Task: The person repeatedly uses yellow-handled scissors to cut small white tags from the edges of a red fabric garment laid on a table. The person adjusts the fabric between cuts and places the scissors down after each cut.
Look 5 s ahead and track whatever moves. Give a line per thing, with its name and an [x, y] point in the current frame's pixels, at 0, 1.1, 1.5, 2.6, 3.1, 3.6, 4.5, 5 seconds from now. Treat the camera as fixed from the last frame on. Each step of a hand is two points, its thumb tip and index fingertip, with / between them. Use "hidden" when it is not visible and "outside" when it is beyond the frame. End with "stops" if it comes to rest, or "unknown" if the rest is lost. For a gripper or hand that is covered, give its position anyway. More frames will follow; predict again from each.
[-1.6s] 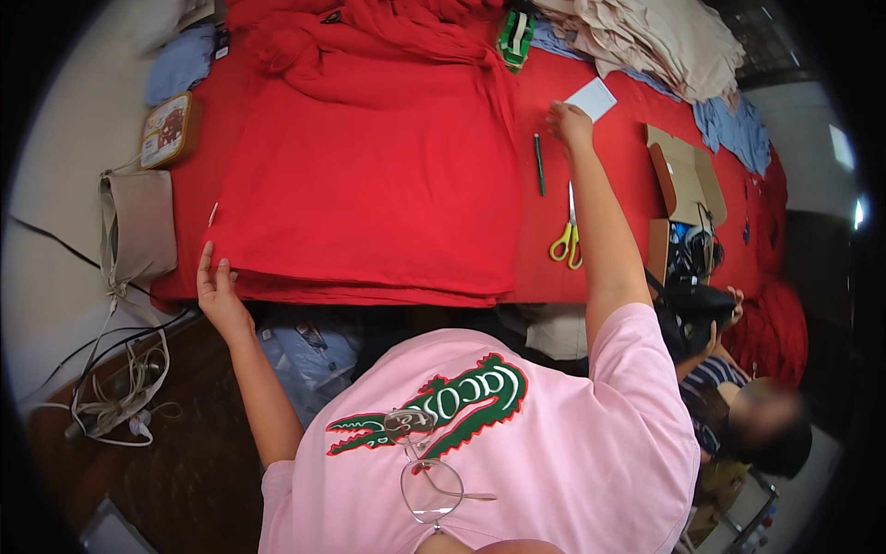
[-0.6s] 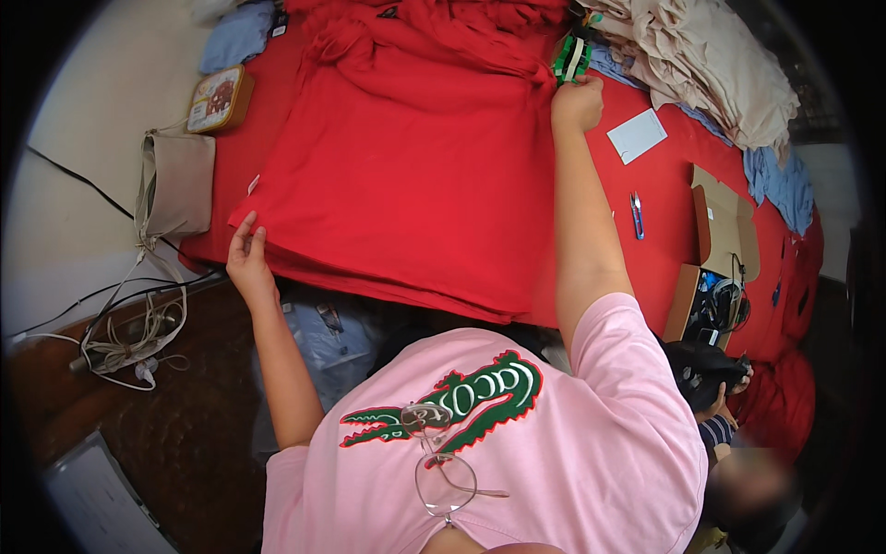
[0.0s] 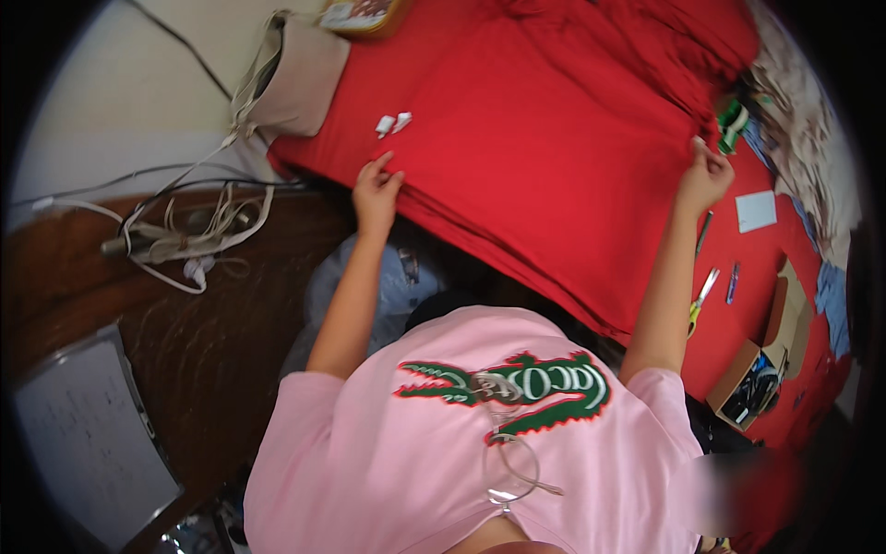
yellow-handled scissors: [699, 302] [699, 302] [699, 302] [699, 302] [695, 306] [689, 315] [633, 305] [622, 300]
red shirt: [568, 152] [556, 136] [556, 164] [632, 133] stops
red shirt: hidden hidden hidden [545, 201] [544, 199] [558, 197] [569, 190] [569, 190]
left hand: [401, 174]/[392, 155] [418, 174]/[403, 150] [394, 164]/[394, 152] [387, 189]/[385, 176] [501, 245]/[507, 247] [536, 245]/[527, 249] [585, 273]/[582, 233] [583, 274]/[574, 227]
right hand: [692, 138]/[702, 151] [476, 166]/[484, 152] [644, 296]/[648, 304] [626, 309]/[627, 316] [676, 324]/[686, 333] [679, 327]/[675, 325] [623, 316]/[635, 297] [612, 315]/[622, 298]

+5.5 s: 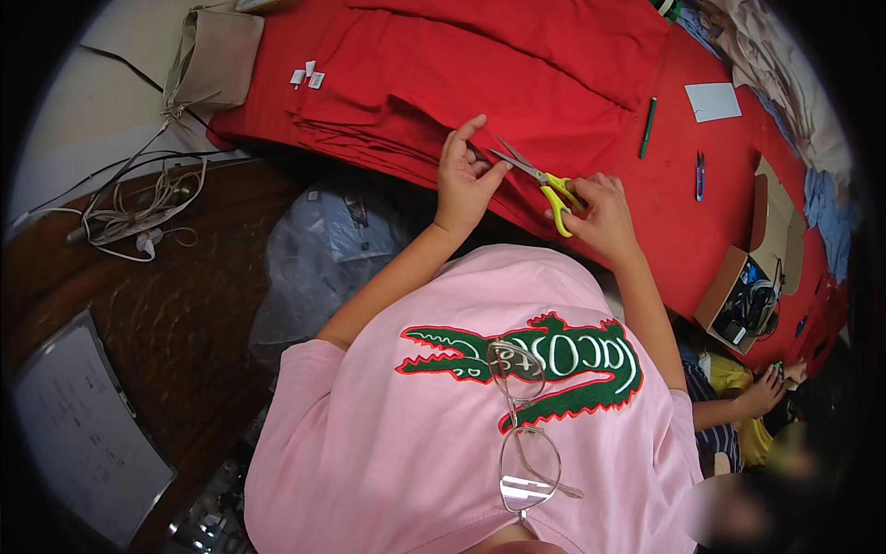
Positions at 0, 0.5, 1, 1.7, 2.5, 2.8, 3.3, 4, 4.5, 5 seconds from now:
yellow-handled scissors: [544, 180] [536, 182] [537, 181] [520, 172] [502, 165] [503, 166] [481, 152] [462, 142] [458, 142] [462, 120]
red shirt: [485, 94] [479, 93] [479, 93] [479, 90] [474, 86] [474, 86] [473, 85] [465, 82] [470, 83] [458, 78]
left hand: [504, 165]/[481, 118] [499, 167]/[474, 116] [504, 169]/[477, 120] [489, 167]/[452, 111] [476, 162]/[436, 110] [467, 151]/[431, 107] [462, 153]/[418, 103] [448, 144]/[405, 98] [431, 135]/[398, 97] [401, 141]/[391, 119]
right hand: [555, 214]/[570, 194] [554, 214]/[566, 195] [548, 212]/[563, 202] [536, 204]/[551, 189] [521, 196]/[532, 180] [518, 198]/[533, 184] [502, 187]/[517, 166] [482, 178]/[500, 161] [480, 171]/[496, 163] [472, 153]/[483, 157]

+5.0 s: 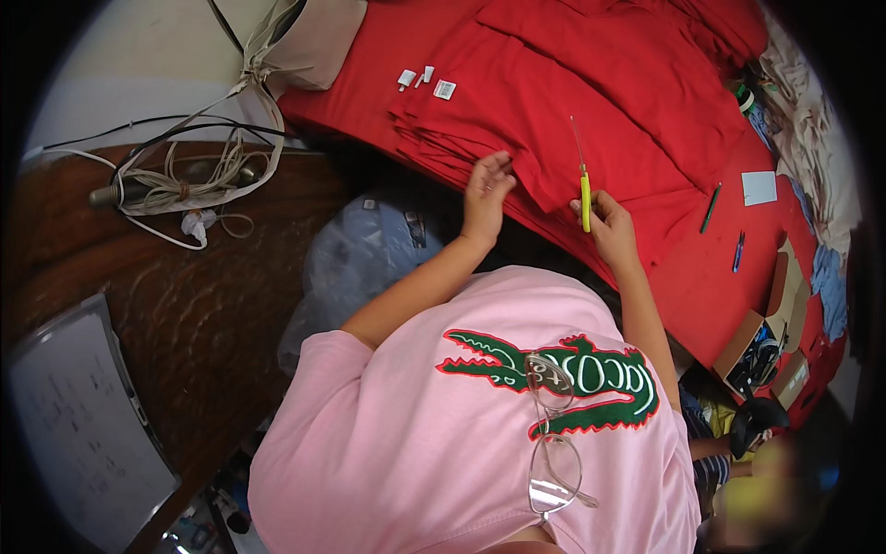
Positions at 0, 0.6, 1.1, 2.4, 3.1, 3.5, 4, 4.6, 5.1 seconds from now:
yellow-handled scissors: [584, 177] [544, 160] [482, 130] [497, 131] [490, 146] [716, 258] [630, 211] [560, 180] [554, 175]
left hand: [512, 177]/[504, 152] [428, 109]/[415, 96] [435, 112]/[414, 98] [440, 116]/[425, 97] [448, 125]/[426, 98] [412, 135]/[401, 119] [484, 169]/[481, 149] [518, 162]/[500, 118] [519, 166]/[498, 115]
right hand: [576, 205]/[582, 210] [546, 191]/[566, 184] [493, 162]/[514, 152] [501, 165]/[520, 161] [505, 171]/[519, 169] [685, 245]/[699, 252] [614, 226]/[625, 220] [575, 212]/[586, 194] [567, 205]/[580, 187]

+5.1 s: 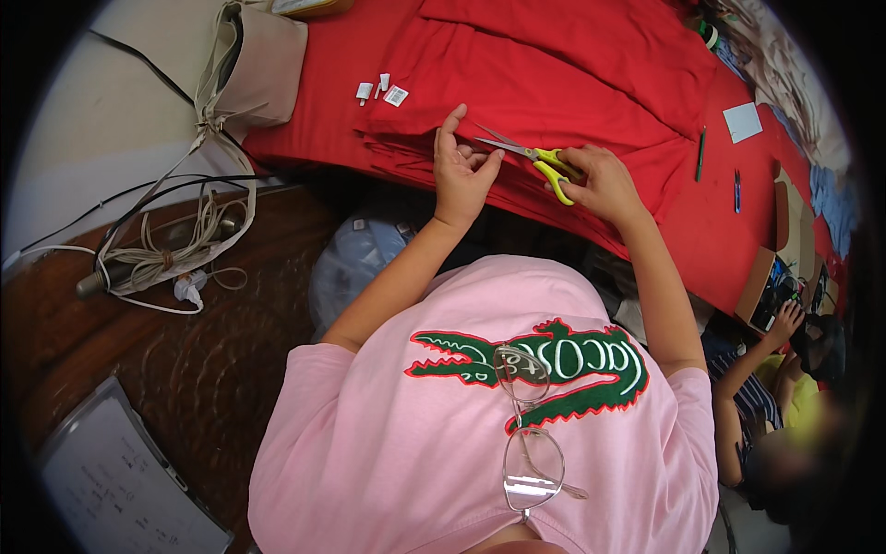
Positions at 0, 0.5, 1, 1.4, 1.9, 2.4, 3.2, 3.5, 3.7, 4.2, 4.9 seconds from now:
yellow-handled scissors: [536, 157] [538, 159] [526, 155] [519, 157] [587, 137] [635, 211] [663, 221] [745, 166] [774, 103] [704, 197] [698, 221]
red shirt: [536, 108] [535, 108] [536, 109] [537, 109] [534, 112] [546, 128] [545, 128] [566, 114] [584, 37] [560, 48] [560, 48]
red shirt: hidden hidden hidden hidden hidden hidden hidden hidden [560, 133] [535, 130] [530, 132]
left hand: [498, 155]/[464, 108] [488, 143]/[454, 106] [487, 153]/[453, 110] [475, 146]/[440, 112] [462, 155]/[433, 117] [389, 121]/[383, 109] [474, 174]/[470, 131] [494, 174]/[503, 132] [418, 69]/[429, 50] [350, 106]/[351, 103] [369, 122]/[365, 124]
right hand: [556, 184]/[565, 162] [559, 188]/[563, 170] [544, 182]/[551, 165] [540, 186]/[546, 168] [584, 156]/[583, 155] [619, 229]/[649, 221] [645, 237]/[654, 236] [723, 177]/[715, 165] [757, 92]/[750, 79] [683, 203]/[689, 204] [670, 224]/[679, 226]

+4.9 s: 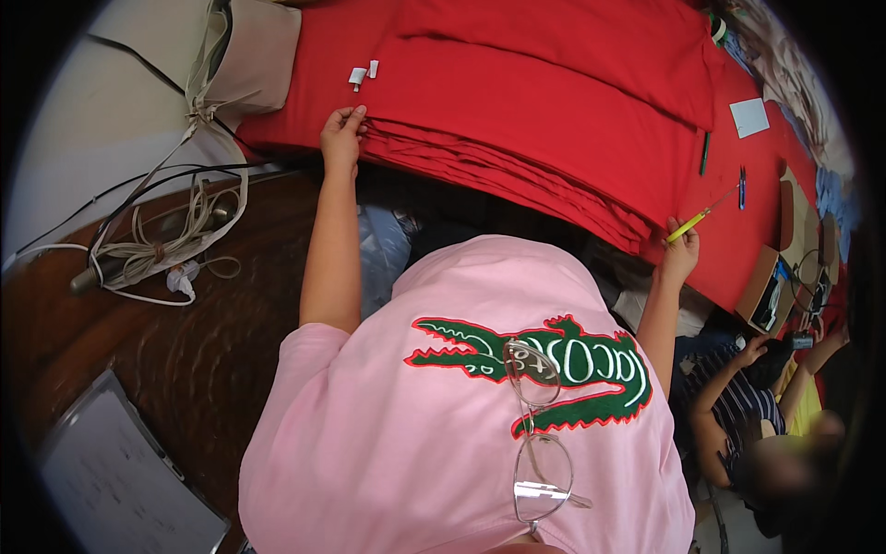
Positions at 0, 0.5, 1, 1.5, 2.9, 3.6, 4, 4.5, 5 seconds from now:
yellow-handled scissors: [700, 216] [700, 206] [773, 164] [639, 212] [505, 132] [485, 124] [471, 124] [473, 124] [453, 113]
red shirt: [529, 119] [538, 117] [575, 27] stops
red shirt: hidden hidden [532, 115] [524, 110] [517, 104] [522, 88] [518, 85] stops
left hand: [363, 107]/[359, 109] [359, 104]/[358, 109] [383, 12]/[378, 1] [359, 127]/[357, 121] [428, 142]/[397, 126] [438, 125]/[398, 92] [437, 125]/[388, 91] [423, 113]/[375, 90] [426, 116]/[372, 88]
right hand: [671, 218]/[681, 220] [673, 216]/[681, 215] [740, 157]/[746, 153] [646, 236]/[657, 219] [519, 162]/[529, 142] [509, 154]/[517, 132] [495, 149]/[506, 130] [495, 149]/[501, 137] [474, 141]/[488, 127]

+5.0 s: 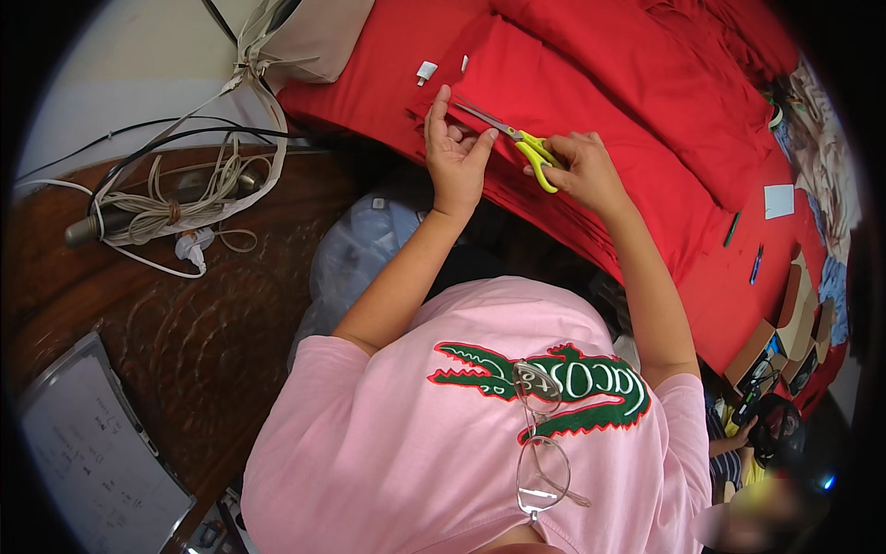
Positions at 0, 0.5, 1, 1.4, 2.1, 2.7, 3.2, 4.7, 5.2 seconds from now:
yellow-handled scissors: [519, 136] [594, 160] [586, 176] [576, 182] [575, 180] [563, 170] [559, 167] [682, 279] [705, 264]
red shirt: [584, 122] [580, 132] [582, 129] [588, 132] [588, 132] [588, 128] [588, 129] [589, 156] [593, 160]
left hand: [494, 132]/[445, 88] [493, 160]/[482, 133] [538, 168]/[519, 131] [542, 177]/[518, 124] [535, 162]/[510, 116] [530, 164]/[499, 110] [521, 153]/[487, 105] [418, 116]/[416, 98] [565, 210]/[566, 183]
right hand: [533, 170]/[549, 159] [587, 192]/[597, 184] [596, 213]/[611, 200] [597, 212]/[603, 189] [588, 212]/[596, 198] [576, 202]/[587, 183] [568, 202]/[583, 185] [662, 284]/[678, 283] [687, 268]/[688, 264]

